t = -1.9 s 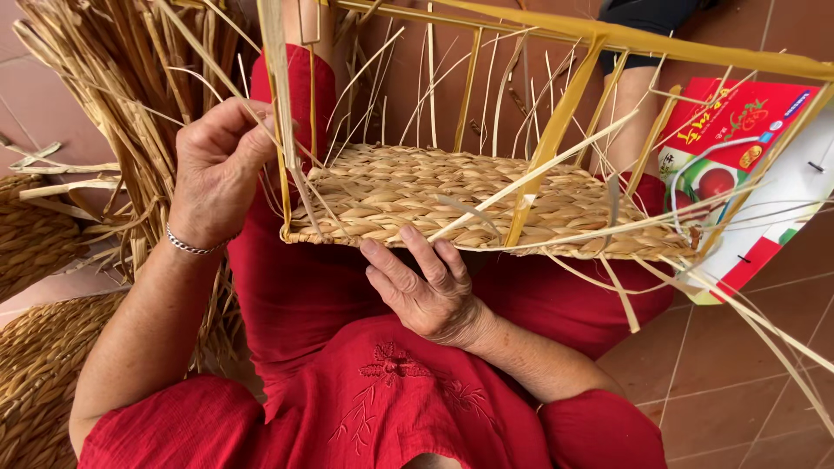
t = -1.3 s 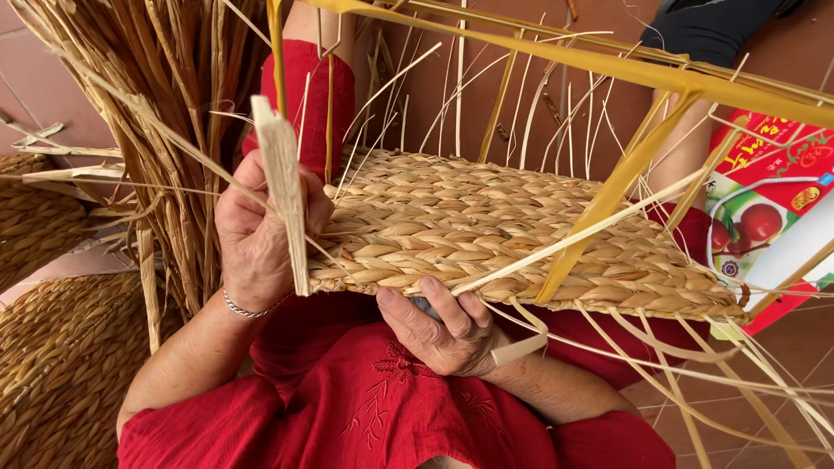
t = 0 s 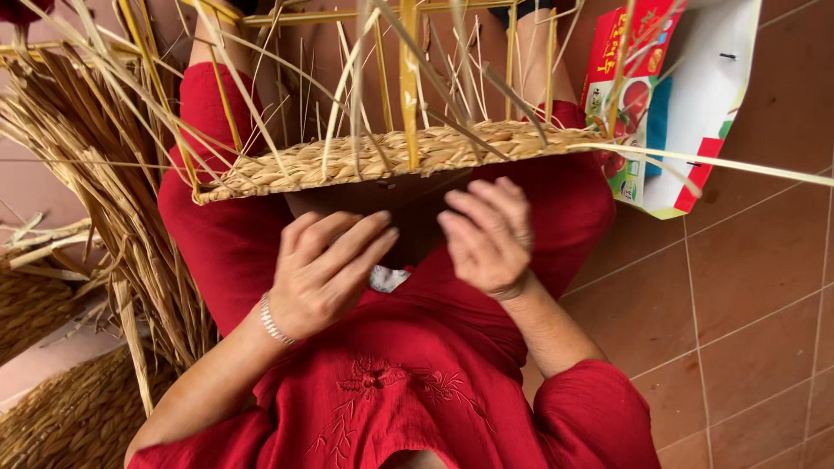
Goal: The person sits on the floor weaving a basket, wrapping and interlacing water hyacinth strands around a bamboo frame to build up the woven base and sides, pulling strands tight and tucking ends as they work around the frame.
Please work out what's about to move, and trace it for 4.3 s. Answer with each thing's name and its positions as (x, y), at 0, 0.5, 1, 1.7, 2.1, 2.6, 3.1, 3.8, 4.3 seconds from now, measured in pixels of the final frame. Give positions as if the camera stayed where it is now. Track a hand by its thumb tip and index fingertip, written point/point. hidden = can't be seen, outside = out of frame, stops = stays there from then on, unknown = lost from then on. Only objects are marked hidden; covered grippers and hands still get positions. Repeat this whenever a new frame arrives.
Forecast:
partly woven basket with yellow frame: (404, 111) (385, 98) (375, 89) (365, 80) (355, 82) (353, 78) (417, 58) (455, 28) (469, 5)
left hand: (361, 259)/(383, 231) (493, 149)/(491, 139) (509, 107)/(503, 72) (526, 157)/(545, 142) (530, 140)/(513, 143) (529, 126)/(504, 96) (573, 30)/outside (113, 195)/(111, 189) (95, 136)/(95, 136)
right hand: (450, 219)/(446, 211) (555, 170)/(609, 151) (562, 120)/(571, 113) (611, 134)/(599, 113) (596, 113)/(582, 112) (563, 92)/(574, 73) (640, 25)/outside (283, 208)/(246, 183) (290, 142)/(274, 106)

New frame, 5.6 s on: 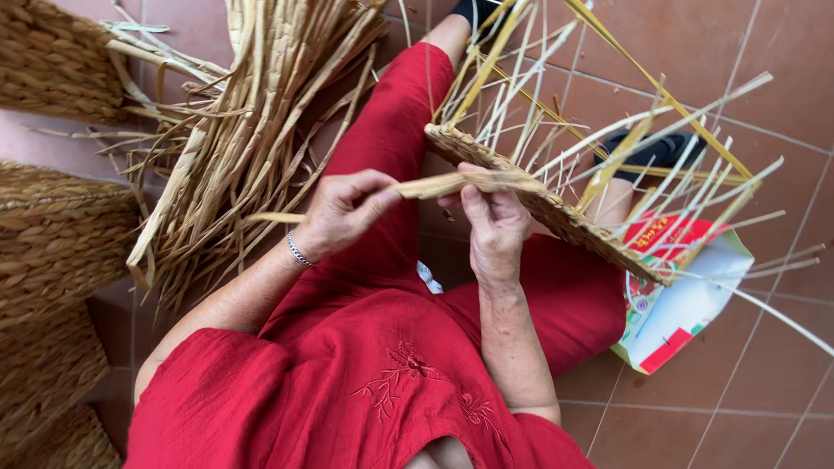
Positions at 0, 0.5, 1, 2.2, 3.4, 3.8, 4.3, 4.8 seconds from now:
dried water hyacinth strand: (437, 186) (325, 123) (332, 118) hidden hidden hidden hidden hidden
long dried water hyacinth strand: hidden hidden hidden (477, 232) (490, 164) (487, 161) (476, 167) (481, 166)
left hand: (392, 192)/(396, 186) (330, 83)/(333, 86) (303, 95)/(294, 78) (463, 109)/(475, 111) (422, 85)/(421, 63) (454, 135)/(437, 126) (453, 142)/(459, 131) (462, 143)/(480, 123)
right hand: (468, 188)/(466, 167) (436, 181)/(434, 166) (414, 174)/(409, 159) (486, 165)/(489, 128) (497, 145)/(488, 151) (485, 150)/(490, 151) (480, 126)/(483, 128) (496, 145)/(500, 121)

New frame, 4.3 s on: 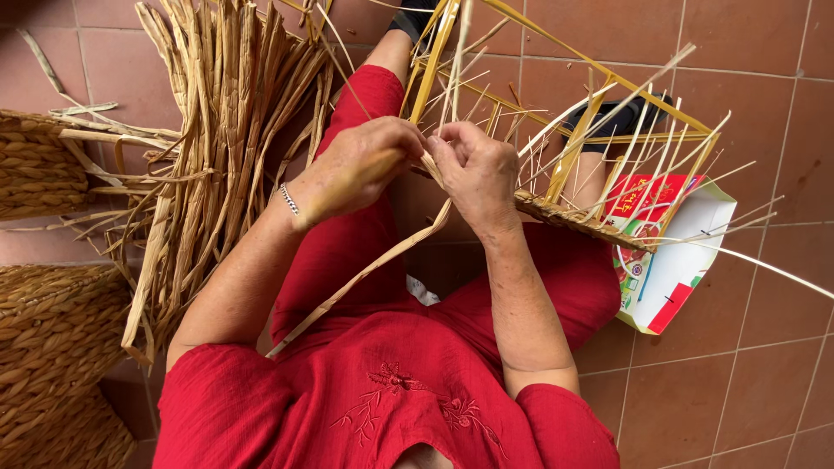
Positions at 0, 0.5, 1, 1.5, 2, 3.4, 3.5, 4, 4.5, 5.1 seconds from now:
partly woven basket with yellow frame: (554, 150) (559, 156) (563, 155) (556, 160) (562, 152) (564, 161) (564, 160) (568, 160) (572, 163) (563, 163)
long dried water hyacinth strand: (440, 182) (443, 183) (444, 178) (432, 188) (432, 182) (440, 198) (443, 194) (431, 148) (470, 184) (456, 182)
left hand: (412, 164)/(415, 153) (421, 163)/(433, 141) (429, 149)/(423, 133) (425, 146)/(419, 90) (424, 142)/(420, 139) (412, 185)/(438, 160) (427, 188)/(446, 165) (430, 137)/(415, 120) (451, 192)/(455, 171) (443, 165)/(448, 155)
right hand: (436, 141)/(440, 142) (454, 159)/(450, 137) (456, 158)/(469, 166) (457, 212)/(461, 195) (446, 150)/(464, 117) (456, 200)/(454, 186) (451, 199)/(453, 183) (452, 182)/(438, 174) (510, 184)/(527, 190) (518, 202)/(530, 209)

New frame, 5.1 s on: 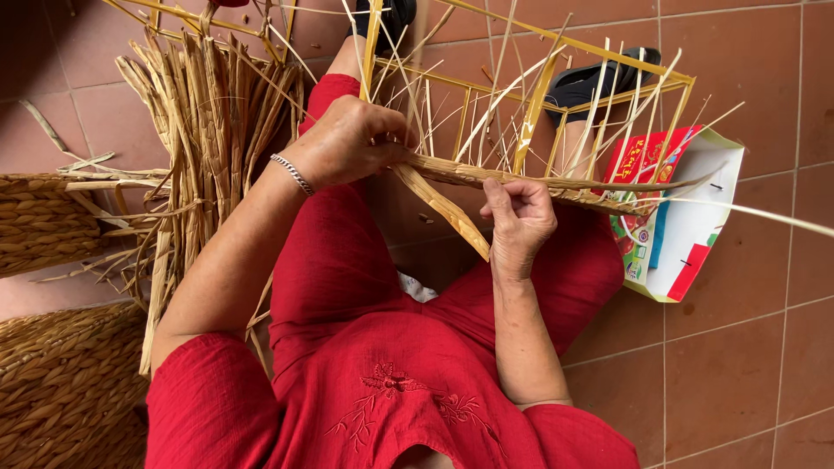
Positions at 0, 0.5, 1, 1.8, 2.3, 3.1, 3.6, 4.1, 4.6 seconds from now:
long dried water hyacinth strand: (424, 169) (420, 168) (428, 191) (410, 179) (456, 153) (450, 182) (462, 192) (444, 176) (432, 164)
left hand: (406, 154)/(409, 144) (411, 148)/(407, 142) (407, 139)/(405, 105) (401, 181)/(410, 161) (426, 169)/(431, 158) (427, 145)/(437, 114) (430, 173)/(451, 158) (432, 158)/(429, 142) (430, 156)/(423, 139)
right hand: (492, 180)/(506, 186) (455, 176)/(484, 184) (443, 242)/(470, 214) (431, 166)/(431, 134) (471, 162)/(478, 135) (470, 213)/(507, 175) (626, 315)/(643, 312) (536, 269)/(554, 261) (456, 150)/(463, 137)

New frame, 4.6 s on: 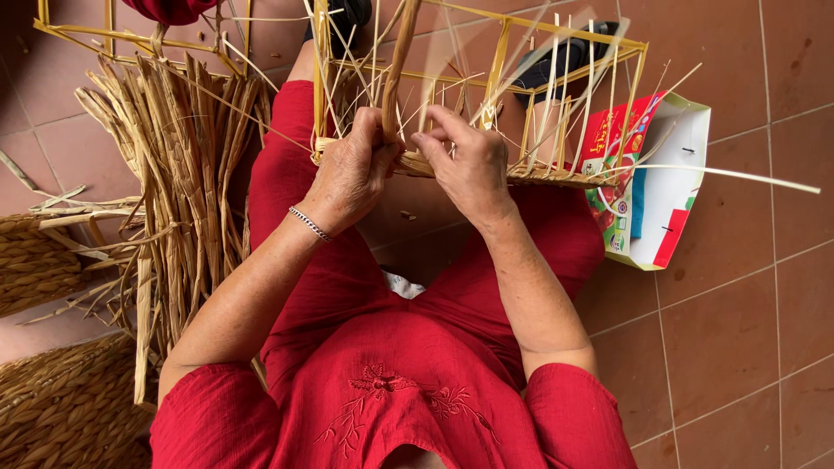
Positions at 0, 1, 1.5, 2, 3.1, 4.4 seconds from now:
partly woven basket with yellow frame: (476, 104) (482, 109) (475, 114) (486, 117) (480, 112) (473, 96)
long dried water hyacinth strand: (397, 154) (429, 170) (440, 182) (455, 190) (449, 173) (421, 150)
left hand: (394, 146)/(384, 130) (412, 154)/(403, 145) (416, 148)/(417, 96) (415, 200)/(440, 169) (441, 178)/(445, 161) (52, 67)/(77, 79)
right hand: (420, 137)/(425, 123) (448, 164)/(459, 170) (489, 199)/(480, 181) (483, 194)/(485, 186) (461, 162)/(464, 150) (446, 162)/(442, 144)

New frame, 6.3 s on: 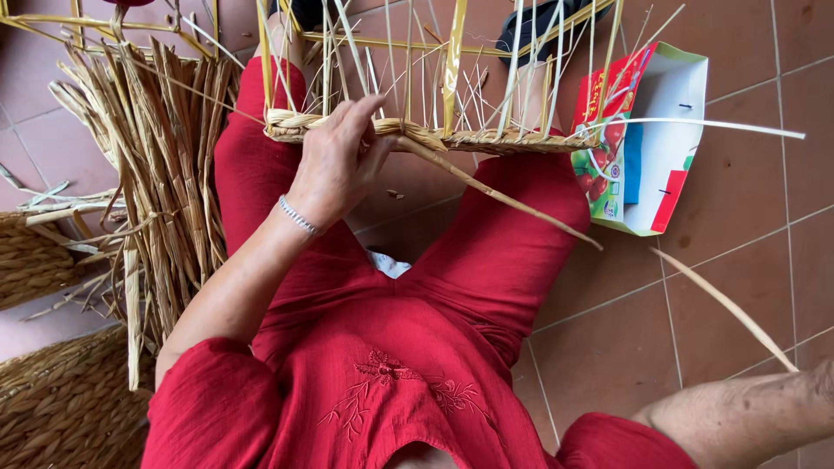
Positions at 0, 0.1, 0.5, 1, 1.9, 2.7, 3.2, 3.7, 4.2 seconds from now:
partly woven basket with yellow frame: (440, 81) (442, 80) (445, 74) (445, 69) (446, 76) (448, 67) stops
long dried water hyacinth strand: (410, 143) (415, 144) (418, 144) (409, 138) (418, 151) (417, 133) (442, 123) (438, 128) (448, 131)
dried water hyacinth strand: hidden hidden (572, 204) (552, 159) (550, 189) (532, 197) (493, 207) (543, 322) (459, 168)
left hand: (388, 141)/(379, 99) (403, 130)/(394, 96) (388, 161)/(397, 148) (390, 161)/(395, 153) (400, 117)/(416, 102) (406, 112)/(399, 91) (437, 129)/(430, 111) (426, 113)/(423, 103) (444, 114)/(435, 109)

